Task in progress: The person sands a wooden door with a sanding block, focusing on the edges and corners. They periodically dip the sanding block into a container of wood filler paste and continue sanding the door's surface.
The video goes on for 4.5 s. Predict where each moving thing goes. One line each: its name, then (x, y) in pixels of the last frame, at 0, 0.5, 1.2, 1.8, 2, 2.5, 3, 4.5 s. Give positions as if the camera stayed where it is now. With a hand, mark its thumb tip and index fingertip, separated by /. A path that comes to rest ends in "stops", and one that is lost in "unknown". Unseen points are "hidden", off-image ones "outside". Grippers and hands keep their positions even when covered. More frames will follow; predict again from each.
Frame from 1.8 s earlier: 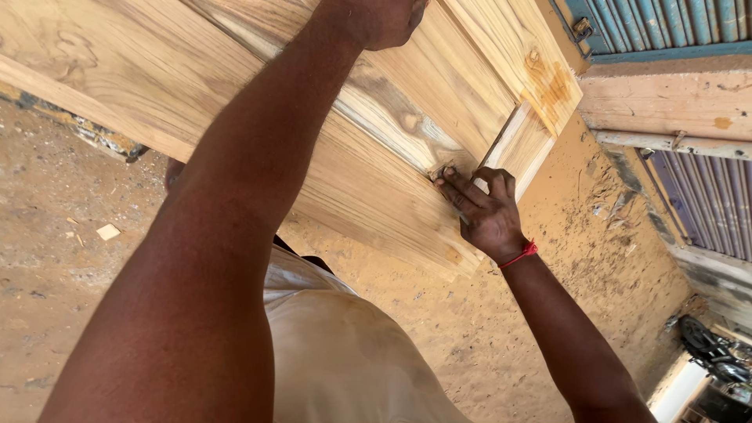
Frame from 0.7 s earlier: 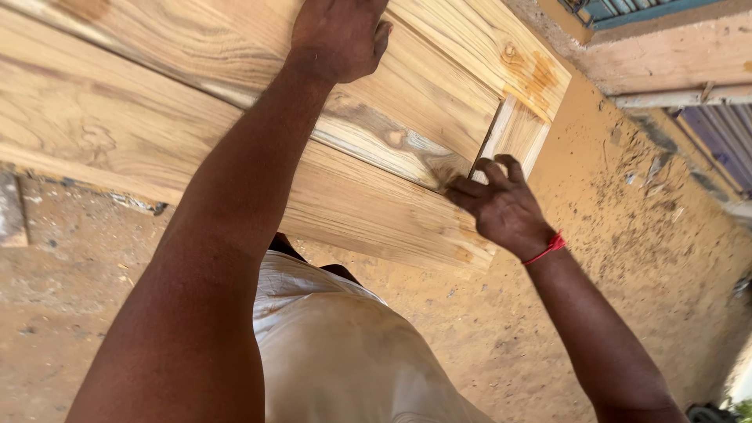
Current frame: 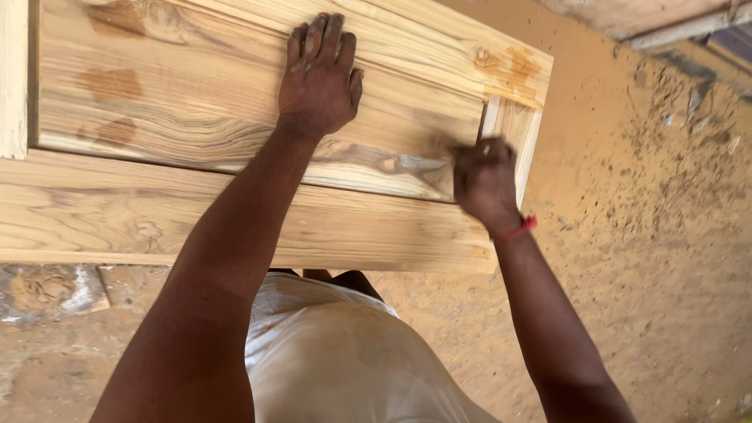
small metal putty scraper: (456, 150) (420, 141) (398, 166) (324, 144) (326, 181) (289, 150) (352, 145) (469, 190)
left hand: (359, 70)/(344, 30) (363, 64)/(347, 26) (359, 61)/(351, 31) (176, 184)/(177, 168) (190, 202)/(186, 184) (204, 207)/(199, 192) (206, 207)/(200, 191) (205, 201)/(198, 200)
right hand: (450, 165)/(439, 147) (422, 163)/(416, 142) (398, 177)/(393, 153) (334, 165)/(331, 134) (325, 190)/(325, 166) (296, 170)/(295, 138) (350, 135)/(352, 129) (490, 194)/(463, 195)

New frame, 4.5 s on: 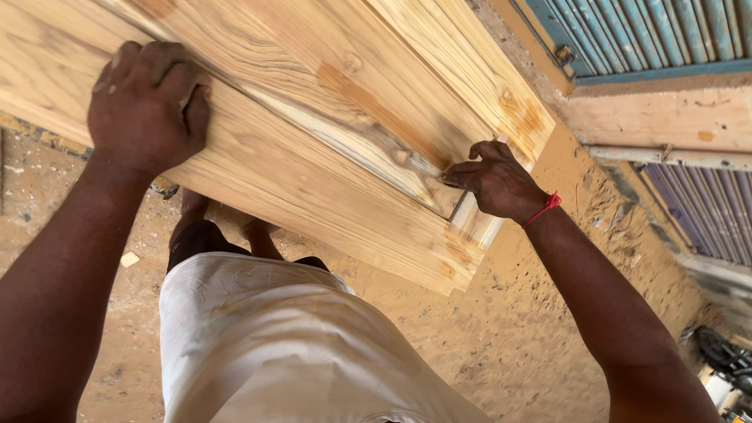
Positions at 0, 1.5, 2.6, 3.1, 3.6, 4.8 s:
small metal putty scraper: (454, 177) (461, 192) (479, 166) (445, 118) (373, 67) (354, 24)
left hand: (195, 88)/(186, 83) (200, 67)/(197, 66) (208, 60)/(202, 60) (217, 69)/(211, 57) (224, 81)/(218, 60) (224, 74)/(216, 51)
right hand: (471, 186)/(446, 181) (470, 196)/(458, 181) (477, 175)/(471, 162) (439, 124)/(440, 107) (384, 68)/(366, 56) (370, 35)/(357, 19)

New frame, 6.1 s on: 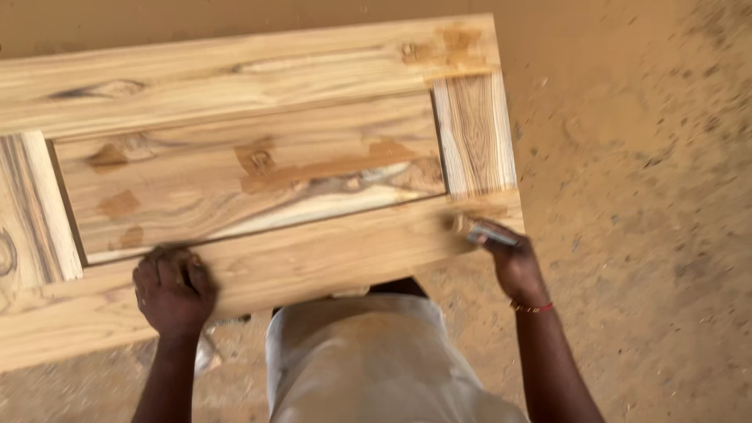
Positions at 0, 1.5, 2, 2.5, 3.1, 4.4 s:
small metal putty scraper: (482, 231) (460, 167) (460, 144) (455, 156) hidden (457, 172)
left hand: (189, 259)/(182, 257) (263, 237)/(255, 238) (265, 237)/(255, 240) (263, 237)/(255, 241) (267, 246)/(255, 247) (267, 243)/(254, 243)
right hand: (478, 236)/(476, 219) (481, 157)/(457, 161) (479, 135)/(459, 137) (472, 141)/(449, 149) (428, 148)/(440, 148) (469, 165)/(451, 173)

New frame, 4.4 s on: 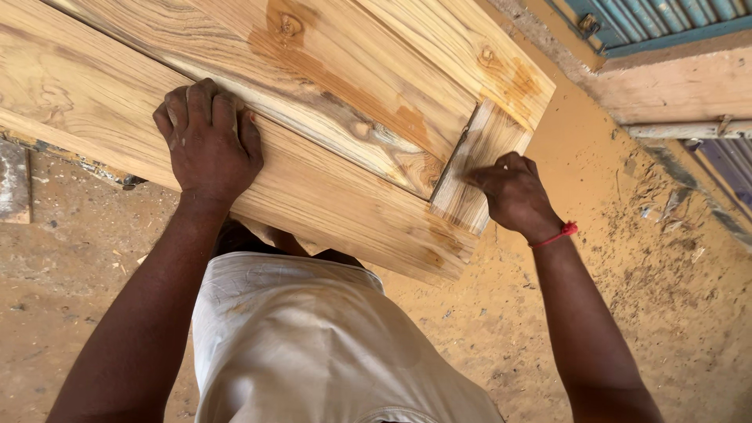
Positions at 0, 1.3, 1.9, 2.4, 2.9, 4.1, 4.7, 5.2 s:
small metal putty scraper: (472, 179) (495, 114) (548, 123) (493, 117) (532, 81) (492, 11) (499, 46) (518, 103)
left hand: (243, 116)/(228, 106) (247, 116)/(232, 107) (244, 106)/(229, 97) (249, 99)/(231, 91) (252, 99)/(234, 90) (253, 101)/(235, 91) (252, 106)/(235, 96) (251, 99)/(231, 91)
right hand: (487, 179)/(466, 175) (500, 128)/(492, 112) (543, 126)/(542, 108) (494, 119)/(490, 105) (534, 84)/(531, 70) (498, 25)/(481, 14) (503, 64)/(488, 52) (522, 115)/(510, 102)

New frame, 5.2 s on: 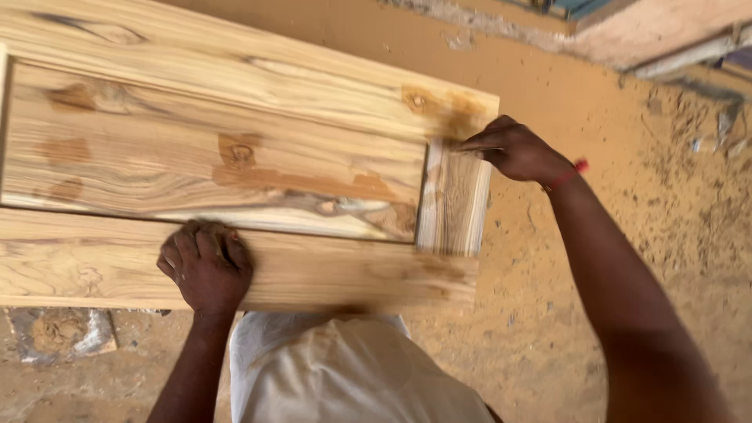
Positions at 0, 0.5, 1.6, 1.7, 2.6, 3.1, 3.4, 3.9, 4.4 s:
small metal putty scraper: (468, 147) (526, 259) (484, 259) (480, 262) (375, 252) (277, 225) (225, 226) (49, 280) outside
left hand: (232, 233)/(215, 232) (219, 222)/(206, 226) (224, 224)/(209, 220) (227, 225)/(212, 221) (70, 310)/(71, 304) (61, 323)/(62, 313) (3, 326)/(3, 317) outside outside
right hand: (475, 157)/(461, 148) (529, 264)/(525, 246) (490, 268)/(487, 250) (487, 268)/(483, 251) (371, 256)/(369, 238) (280, 235)/(275, 212) (227, 234)/(224, 209) (63, 297)/(46, 275) (17, 318)/outside

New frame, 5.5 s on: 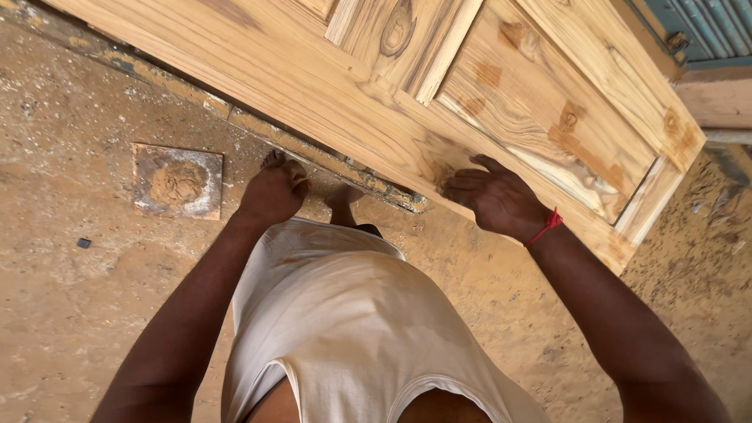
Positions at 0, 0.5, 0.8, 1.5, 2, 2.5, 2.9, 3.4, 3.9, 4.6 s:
small metal putty scraper: (450, 188) (466, 161) (445, 178) (435, 165) (445, 157) (490, 213) (504, 188) (465, 168) (498, 198) (496, 162)
left hand: (308, 182)/(303, 177) (308, 193)/(301, 190) (307, 190)/(300, 187) (301, 187)/(291, 191) (299, 197)/(293, 198) (280, 197)/(271, 197) (264, 198)/(256, 198) (263, 193)/(253, 194) (262, 190)/(250, 191) (284, 183)/(284, 182)
right hand: (477, 197)/(446, 190) (474, 177)/(462, 160) (456, 185)/(446, 171) (446, 177)/(435, 152) (471, 168)/(436, 162) (507, 216)/(486, 208) (499, 195)/(498, 179) (487, 190)/(465, 177) (508, 204)/(486, 194) (484, 165)/(484, 144)

